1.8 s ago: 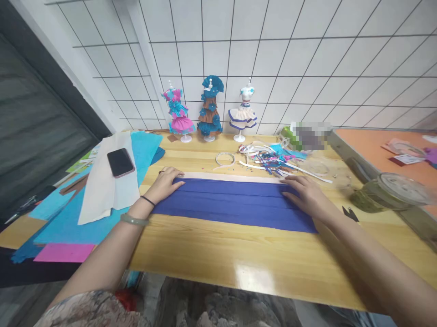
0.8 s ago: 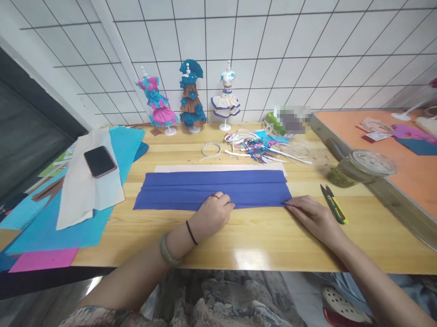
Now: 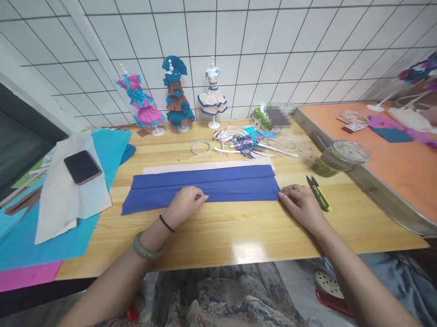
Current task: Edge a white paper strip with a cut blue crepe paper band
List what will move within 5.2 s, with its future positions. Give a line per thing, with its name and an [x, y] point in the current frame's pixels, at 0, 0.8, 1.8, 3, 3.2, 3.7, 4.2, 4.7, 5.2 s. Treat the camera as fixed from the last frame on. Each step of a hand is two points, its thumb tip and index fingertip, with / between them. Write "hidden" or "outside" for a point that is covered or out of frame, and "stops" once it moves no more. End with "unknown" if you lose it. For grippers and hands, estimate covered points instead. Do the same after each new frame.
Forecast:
left hand: [208, 196]/[204, 203] [209, 197]/[202, 203] [209, 198]/[203, 199] [209, 198]/[203, 200] [209, 199]/[204, 199] [176, 202]/[183, 200] [134, 203]/[140, 198] [130, 199]/[133, 191] [131, 199]/[133, 190]
right hand: [281, 196]/[281, 200] [279, 196]/[285, 202] [218, 228]/[213, 203] [237, 220]/[238, 194] [209, 223]/[211, 199] stops

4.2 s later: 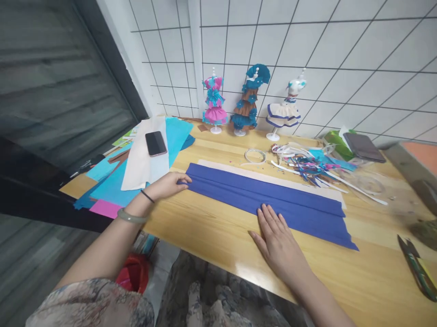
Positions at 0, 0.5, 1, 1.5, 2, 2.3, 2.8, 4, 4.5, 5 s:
left hand: [188, 186]/[192, 183] [186, 181]/[187, 175] [186, 181]/[188, 174] [184, 180]/[186, 169] [249, 247]/[246, 212] [235, 232]/[232, 203] [204, 208]/[203, 186] [253, 236]/[254, 210] [239, 224]/[238, 200] [194, 202]/[189, 182]
right hand: [251, 234]/[257, 212] [251, 235]/[256, 212] [251, 235]/[258, 212] [251, 234]/[258, 212] [251, 235]/[258, 213] [252, 235]/[258, 212] [252, 235]/[257, 212] [294, 246]/[301, 223] [325, 257]/[335, 235] [328, 263]/[336, 238]

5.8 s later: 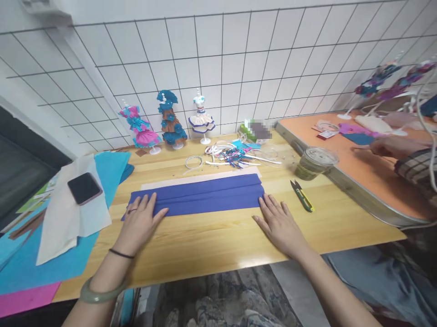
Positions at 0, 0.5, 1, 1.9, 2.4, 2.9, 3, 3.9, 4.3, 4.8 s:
green and yellow thread snips: [302, 196] [302, 196] [301, 193] [305, 200] [305, 200] [305, 200] [305, 200] [303, 195] [291, 205] [292, 204]
left hand: [164, 210]/[155, 194] [241, 227]/[244, 204] [240, 226]/[243, 205] [238, 230]/[237, 203] [178, 232]/[174, 207] [148, 232]/[142, 213] [150, 230]/[142, 212] [258, 208]/[255, 204] [255, 207]/[257, 197] [254, 205]/[258, 198]
right hand: [255, 219]/[259, 200] [255, 218]/[258, 199] [299, 198]/[302, 190] [253, 229]/[248, 210] [255, 230]/[250, 209] [254, 229]/[249, 208] [254, 229]/[249, 209] [310, 200]/[298, 191] [287, 209]/[284, 204] [289, 208]/[283, 203]

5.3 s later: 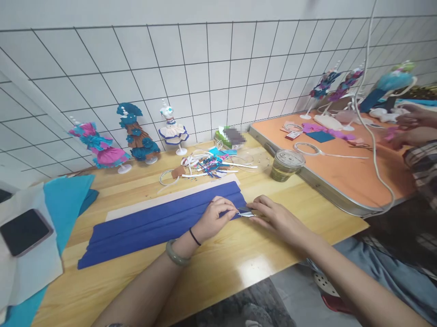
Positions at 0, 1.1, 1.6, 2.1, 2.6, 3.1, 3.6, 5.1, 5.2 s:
green and yellow thread snips: [253, 213] [253, 203] [269, 191] [266, 210] [265, 213] [264, 214] [261, 215] stops
right hand: [253, 220]/[246, 209] [239, 208]/[240, 211] [259, 193]/[265, 182] [266, 216]/[261, 207] [266, 219]/[261, 211] [264, 220]/[258, 212] [263, 220]/[255, 212] stops

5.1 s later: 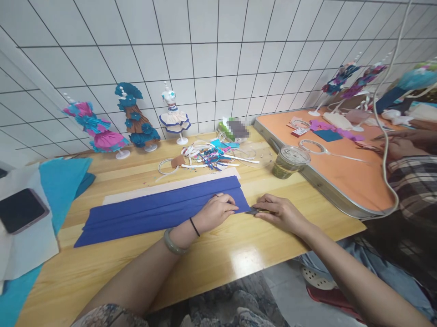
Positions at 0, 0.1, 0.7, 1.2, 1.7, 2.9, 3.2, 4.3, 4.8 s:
green and yellow thread snips: [257, 211] [257, 211] [257, 211] [255, 212] [254, 212] [250, 213] [253, 211] [249, 212] [248, 213]
right hand: [259, 216]/[252, 207] [259, 216]/[251, 207] [259, 216]/[251, 208] [256, 215]/[251, 209] [253, 218]/[252, 209] [250, 218]/[249, 210] [251, 217]/[250, 211] [248, 218]/[247, 212] [246, 218]/[245, 212]

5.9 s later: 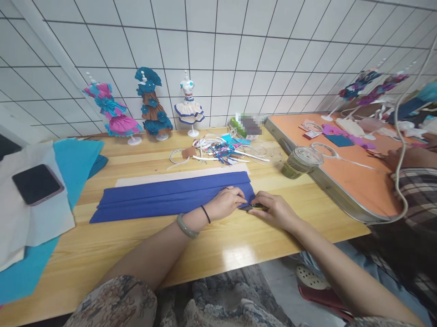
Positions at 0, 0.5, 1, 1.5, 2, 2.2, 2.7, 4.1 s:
green and yellow thread snips: [255, 207] [254, 208] [273, 213] [273, 211] [268, 207] [265, 206] [256, 206] [251, 205]
left hand: [243, 203]/[249, 206] [242, 203]/[249, 205] [235, 199]/[239, 196] [236, 208]/[233, 205] [235, 201]/[234, 201] [235, 199]/[235, 200] [235, 199]/[239, 196] [234, 201]/[240, 196]
right hand: [252, 212]/[251, 206] [252, 213]/[251, 206] [271, 219]/[270, 211] [271, 215]/[271, 209] [266, 212]/[266, 206] [263, 210]/[263, 204] [251, 209]/[251, 202] [247, 209]/[246, 203]

